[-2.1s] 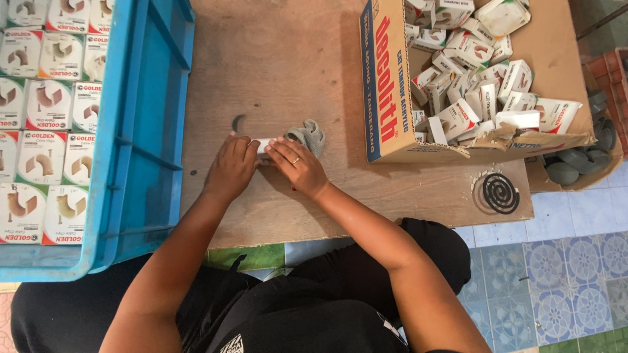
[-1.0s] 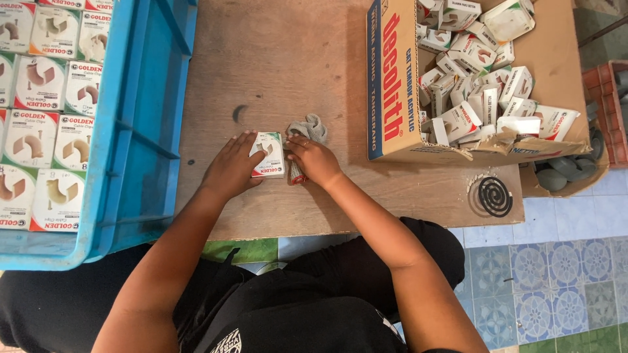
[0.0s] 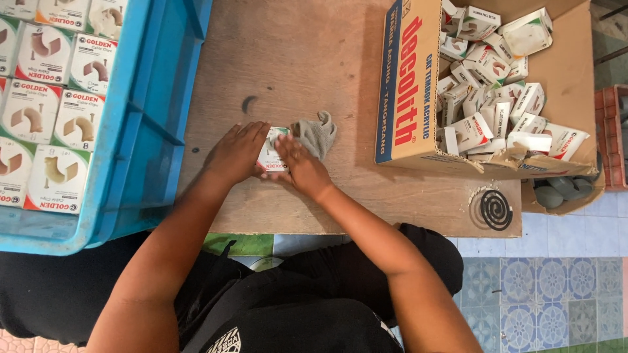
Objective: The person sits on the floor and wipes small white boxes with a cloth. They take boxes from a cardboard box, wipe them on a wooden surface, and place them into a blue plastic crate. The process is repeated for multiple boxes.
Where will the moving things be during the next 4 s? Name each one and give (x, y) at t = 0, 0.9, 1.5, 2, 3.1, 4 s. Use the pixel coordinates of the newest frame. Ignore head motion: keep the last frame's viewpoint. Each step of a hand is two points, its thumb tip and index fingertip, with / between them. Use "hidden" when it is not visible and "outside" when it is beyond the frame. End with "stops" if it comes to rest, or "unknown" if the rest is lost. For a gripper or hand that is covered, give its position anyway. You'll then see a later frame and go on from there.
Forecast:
left hand: (264, 172)/(269, 127) (263, 174)/(267, 127) (260, 174)/(266, 128) (260, 177)/(265, 126) (262, 170)/(266, 117) (263, 173)/(267, 108)
right hand: (270, 178)/(275, 142) (266, 163)/(273, 132) (263, 199)/(259, 165) (261, 193)/(254, 166) (266, 186)/(262, 164) (253, 186)/(257, 151)

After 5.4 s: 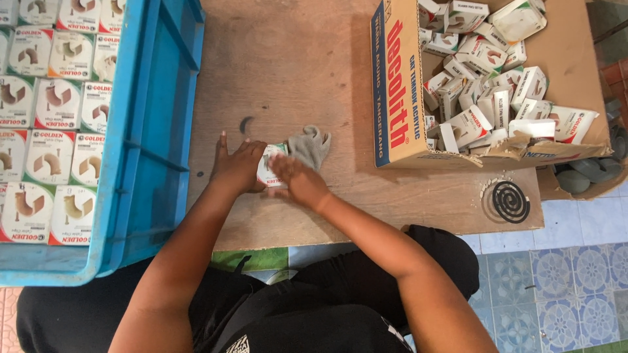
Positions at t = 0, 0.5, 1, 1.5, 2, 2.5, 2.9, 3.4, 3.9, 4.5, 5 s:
left hand: (264, 187)/(264, 144) (265, 187)/(265, 145) (263, 198)/(265, 146) (263, 195)/(264, 145) (261, 192)/(254, 130) (259, 191)/(260, 131) (261, 195)/(266, 132) (262, 195)/(266, 131) (259, 191)/(265, 131) (261, 194)/(264, 136) (265, 190)/(262, 142)
right hand: (269, 194)/(270, 162) (275, 203)/(268, 176) (267, 207)/(259, 183) (259, 199)/(254, 179) (254, 176)/(254, 155) (256, 184)/(260, 154) (259, 196)/(260, 163) (262, 218)/(260, 182) (256, 187)/(257, 160) (264, 188)/(264, 158) (263, 197)/(269, 161)

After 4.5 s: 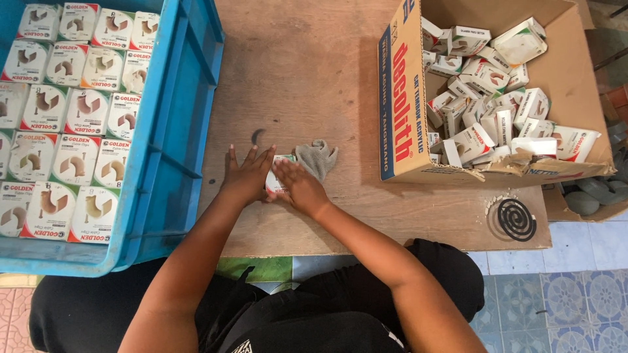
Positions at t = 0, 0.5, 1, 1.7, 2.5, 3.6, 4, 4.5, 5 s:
small white cable clip box: (279, 175) (281, 173) (280, 172) (278, 170) (280, 172) (279, 177) (275, 160) (277, 161) (275, 169)
left hand: (268, 202)/(273, 147) (272, 198)/(272, 153) (271, 199)/(272, 154) (274, 199)/(272, 153) (273, 198)/(271, 145) (274, 199)/(272, 155) (268, 181)/(268, 144) (271, 164)/(272, 155) (281, 202)/(278, 174)
right hand: (271, 197)/(273, 168) (270, 205)/(277, 171) (275, 225)/(272, 191) (273, 210)/(266, 187) (273, 209)/(270, 182) (283, 202)/(282, 156) (279, 182)/(277, 145) (285, 165)/(281, 164) (291, 190)/(294, 184)

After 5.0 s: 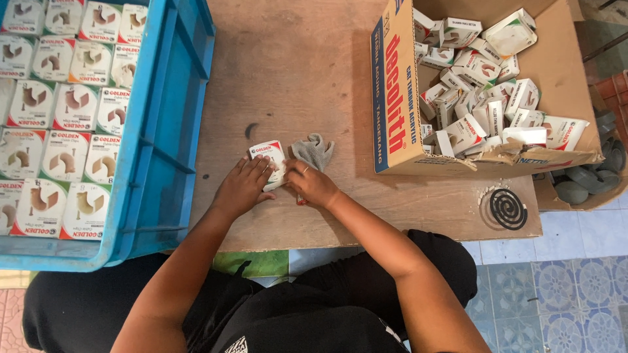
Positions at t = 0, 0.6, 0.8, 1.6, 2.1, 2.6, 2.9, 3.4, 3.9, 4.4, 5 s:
left hand: (276, 196)/(272, 168) (265, 188)/(268, 172) (265, 189)/(268, 174) (265, 189)/(262, 155) (265, 190)/(258, 157) (262, 194)/(257, 153) (261, 193)/(255, 152) (260, 187)/(260, 136) (259, 185)/(260, 133) (266, 188)/(265, 135) (262, 185)/(262, 141)
right hand: (285, 184)/(288, 178) (303, 180)/(295, 174) (300, 171)/(292, 167) (260, 185)/(270, 148) (257, 187)/(270, 151) (254, 197)/(258, 159) (263, 207)/(259, 174) (251, 188)/(254, 158) (248, 184)/(253, 151) (262, 188)/(269, 151) (258, 201)/(261, 163)

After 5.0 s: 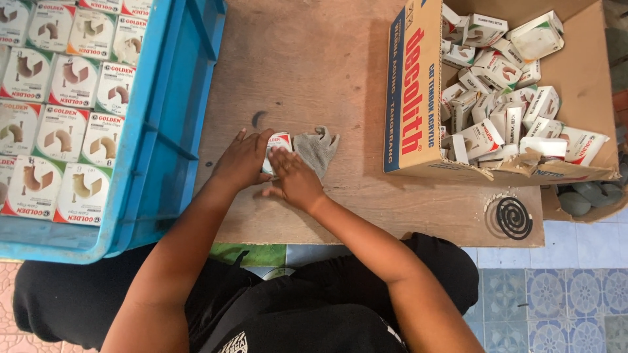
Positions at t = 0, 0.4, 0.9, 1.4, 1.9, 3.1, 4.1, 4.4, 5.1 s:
left hand: (267, 178)/(272, 132) (267, 180)/(270, 125) (265, 185)/(274, 126) (273, 189)/(272, 125) (272, 182)/(264, 123) (267, 182)/(273, 124) (273, 183)/(276, 126) (269, 191)/(273, 123) (269, 185)/(274, 132)
right hand: (262, 194)/(268, 154) (255, 188)/(262, 148) (250, 196)/(254, 159) (278, 200)/(272, 178) (275, 185)/(277, 154) (263, 193)/(262, 162) (276, 186)/(277, 157) (274, 198)/(272, 172) (282, 182)/(287, 148)

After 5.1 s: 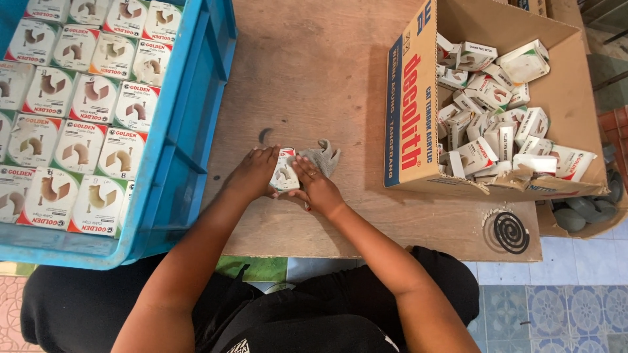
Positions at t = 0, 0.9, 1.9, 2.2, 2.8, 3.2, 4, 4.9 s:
small white cable clip box: (285, 172) (282, 178) (270, 184) (194, 175) (5, 124) outside (4, 185) (7, 195)
grey wiping cloth: (321, 161) (309, 196) (309, 196) (309, 196) (309, 196) (309, 196) hidden hidden
left hand: (274, 198)/(280, 147) (273, 202)/(277, 161) (259, 223)/(257, 157) (179, 224)/(176, 141) outside outside (4, 197)/(30, 149) (10, 204)/(21, 164)
right hand: (287, 195)/(292, 162) (289, 205)/(286, 159) (284, 225)/(282, 152) (216, 223)/(205, 136) (36, 171)/(23, 85) outside outside (20, 192)/(36, 173)

